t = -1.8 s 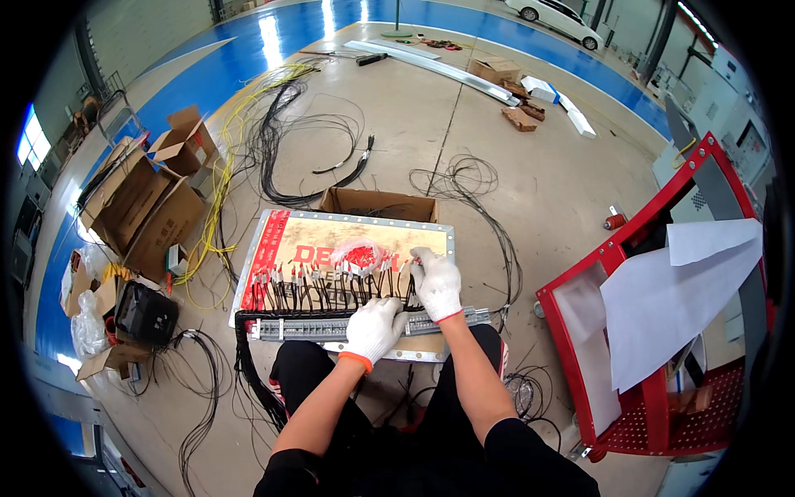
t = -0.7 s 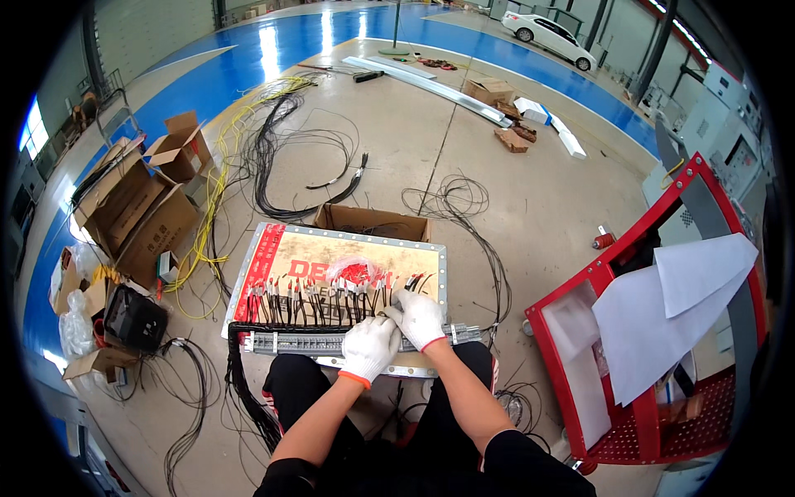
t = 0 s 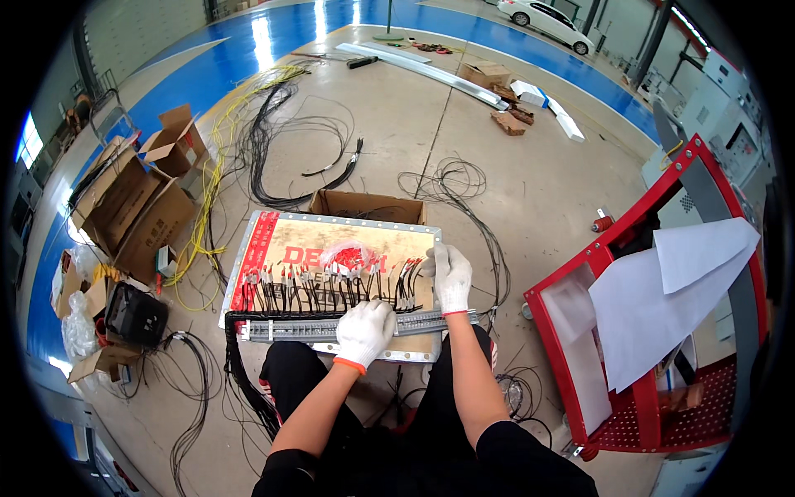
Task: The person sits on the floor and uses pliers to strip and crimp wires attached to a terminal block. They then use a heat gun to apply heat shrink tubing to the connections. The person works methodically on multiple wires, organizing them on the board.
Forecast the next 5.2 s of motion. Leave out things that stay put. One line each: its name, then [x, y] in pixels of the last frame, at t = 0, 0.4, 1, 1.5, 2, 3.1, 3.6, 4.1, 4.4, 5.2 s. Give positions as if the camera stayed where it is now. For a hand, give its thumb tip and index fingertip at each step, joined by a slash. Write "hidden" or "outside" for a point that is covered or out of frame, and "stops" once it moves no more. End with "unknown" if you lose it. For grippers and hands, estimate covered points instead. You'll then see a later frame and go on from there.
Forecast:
left hand: [391, 314]/[385, 316] [398, 319]/[396, 306] [414, 326]/[399, 306] [415, 325]/[402, 308] [413, 324]/[399, 311] [413, 322]/[400, 307] [414, 323]/[403, 309] [416, 322]/[406, 313] stops
right hand: [432, 251]/[426, 259] [409, 303]/[417, 295] [416, 276]/[420, 268] [428, 268]/[440, 253] [404, 306]/[414, 297] [406, 297]/[420, 280] [410, 292]/[421, 282] [415, 280]/[421, 277] [417, 272]/[423, 263] [407, 304]/[412, 298]

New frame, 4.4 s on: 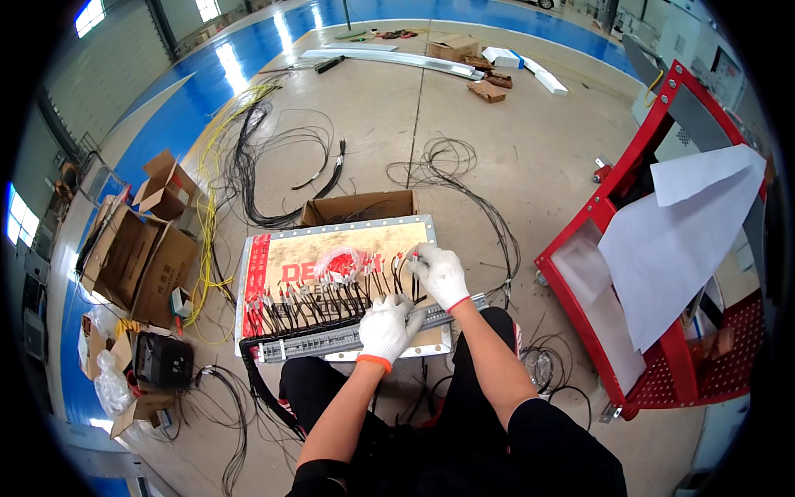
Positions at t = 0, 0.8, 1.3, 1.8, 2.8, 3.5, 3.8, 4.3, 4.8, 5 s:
grey terminal block rail with black wires: [368, 332] [369, 331] [370, 332] [368, 334] [370, 332] [362, 333] [357, 336] [356, 330] [350, 319] [349, 320]
left hand: [420, 316]/[410, 309] [417, 317]/[405, 312] [418, 312]/[404, 313] [412, 313]/[402, 314] [408, 312]/[397, 311] [413, 310]/[399, 308] [310, 346]/[289, 328] [265, 364]/[239, 330] [255, 342]/[241, 313] [252, 345]/[238, 316]
right hand: [411, 265]/[415, 255] [410, 298]/[414, 292] [414, 264]/[418, 258] [403, 295]/[410, 287] [413, 263]/[415, 257] [390, 285]/[401, 282] [427, 297]/[429, 282] [423, 327]/[433, 297] [409, 314]/[420, 292] [366, 269]/[376, 255]

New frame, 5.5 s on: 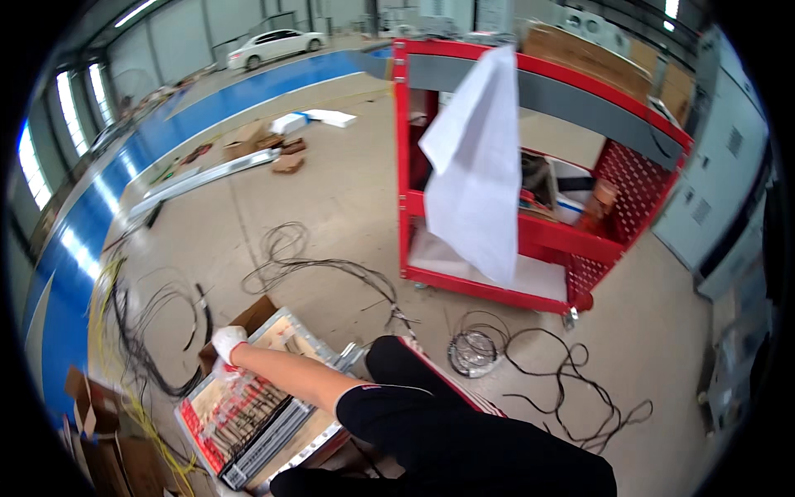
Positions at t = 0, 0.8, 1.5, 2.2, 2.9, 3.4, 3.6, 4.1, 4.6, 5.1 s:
clear bag of red terminals: [227, 367] [427, 281] [428, 261] [427, 254] [427, 254] [427, 254] [427, 254] hidden hidden hidden
left hand: [231, 492]/[217, 482] outside/[211, 486] outside/[210, 492] [273, 487]/[245, 464] outside/[324, 495] outside outside/[330, 493] [375, 268]/[378, 290] [348, 121]/[353, 136] [327, 110]/[329, 121]
right hand: [214, 359]/[215, 352] [437, 271]/[437, 271] [435, 257]/[439, 256] outside [363, 446]/[347, 445] [426, 376]/[436, 363] [419, 377]/[431, 370] [430, 298]/[434, 304] [427, 3]/[427, 8] [543, 49]/[549, 53]

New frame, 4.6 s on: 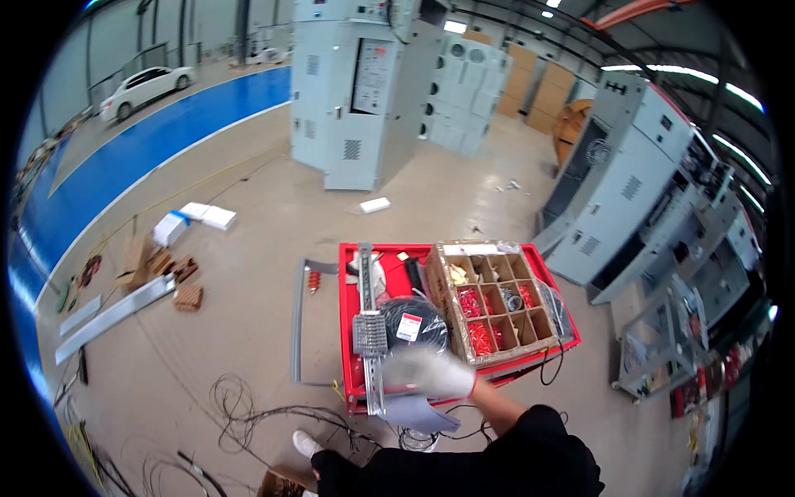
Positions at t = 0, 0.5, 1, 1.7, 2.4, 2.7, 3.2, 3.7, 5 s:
left hand: [346, 443]/[350, 444] [289, 380]/[293, 385] [284, 376]/[289, 382] [254, 389]/[259, 393] [221, 448]/[224, 449] [186, 430]/[191, 432] [152, 416]/[158, 420] [65, 302]/[70, 300] [57, 260]/[59, 260]
right hand: [399, 375]/[394, 365] [478, 256]/[483, 255] [476, 258]/[478, 258] [478, 260]/[487, 258] [464, 208]/[467, 208] [255, 243]/[254, 238] [131, 293]/[132, 297] [63, 288]/[63, 289] [66, 235]/[67, 236]

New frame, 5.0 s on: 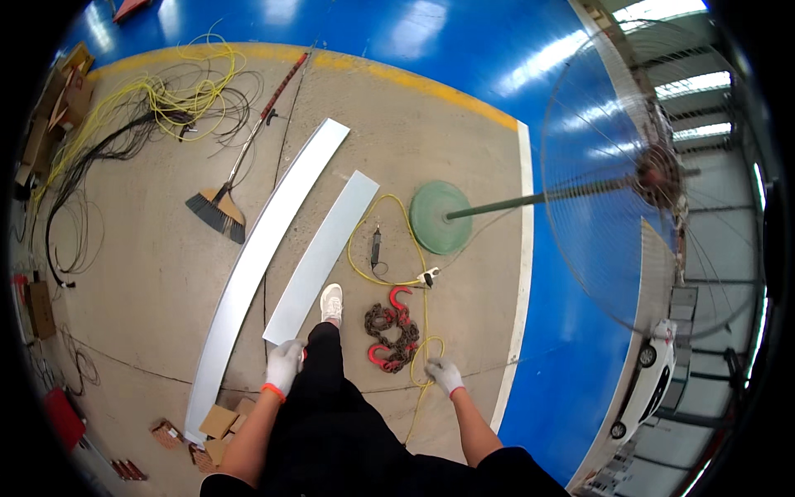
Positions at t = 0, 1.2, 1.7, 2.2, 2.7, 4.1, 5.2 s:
dark grey rotary tool: [375, 247] [358, 278] [328, 262] [389, 281] [379, 278] [176, 451] hidden
white power strip: [429, 276] [429, 276] [429, 276] [426, 273] [413, 260] hidden hidden
left hand: [299, 345]/[307, 345] [368, 265]/[370, 269] [341, 247]/[345, 251] [399, 278]/[395, 277] [391, 271]/[386, 272] [174, 491]/[158, 471] unknown
right hand: [428, 364]/[429, 361] [370, 279]/[370, 278] [404, 300]/[406, 296] [421, 281]/[428, 278] [417, 279]/[423, 279] unknown

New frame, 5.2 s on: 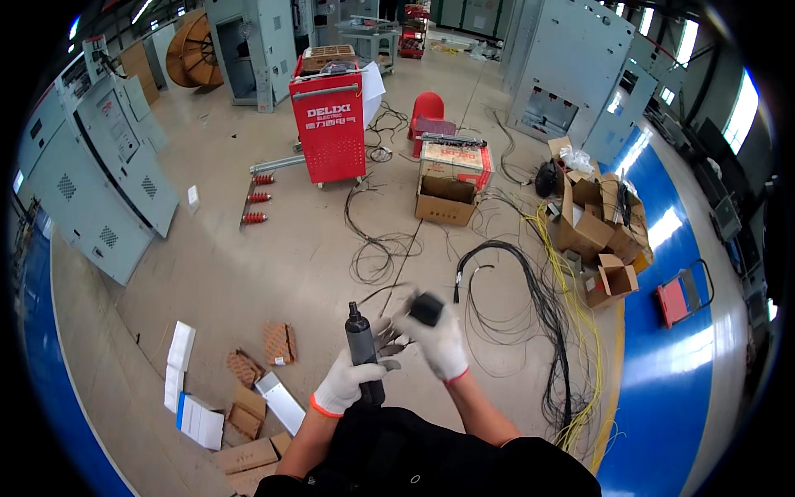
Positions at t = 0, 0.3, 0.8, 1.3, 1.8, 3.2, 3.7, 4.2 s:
dark grey rotary tool: [364, 357] [355, 238] [337, 146] [314, 108] [292, 71] [309, 55] [296, 53] [334, 47]
black power adapter: [426, 309] [406, 181] [374, 103] [359, 74] [315, 68] [386, 72] [441, 87] [420, 77]
red tool cart: [330, 118] [330, 118] [330, 118] [330, 118] [328, 82] [331, 104] [319, 106] [317, 106]
left hand: [382, 368]/[385, 329] [368, 257]/[373, 237] [346, 151]/[354, 151] [323, 105]/[326, 107] [301, 70]/[300, 70] [308, 59]/[306, 59] [302, 56]/[296, 57] [338, 48]/[336, 50]
right hand: [397, 317]/[405, 301] [380, 177]/[389, 170] [362, 101]/[364, 92] [346, 72]/[347, 74] [305, 65]/[310, 63] [373, 57]/[375, 58] [427, 68]/[429, 71] [414, 65]/[415, 66]

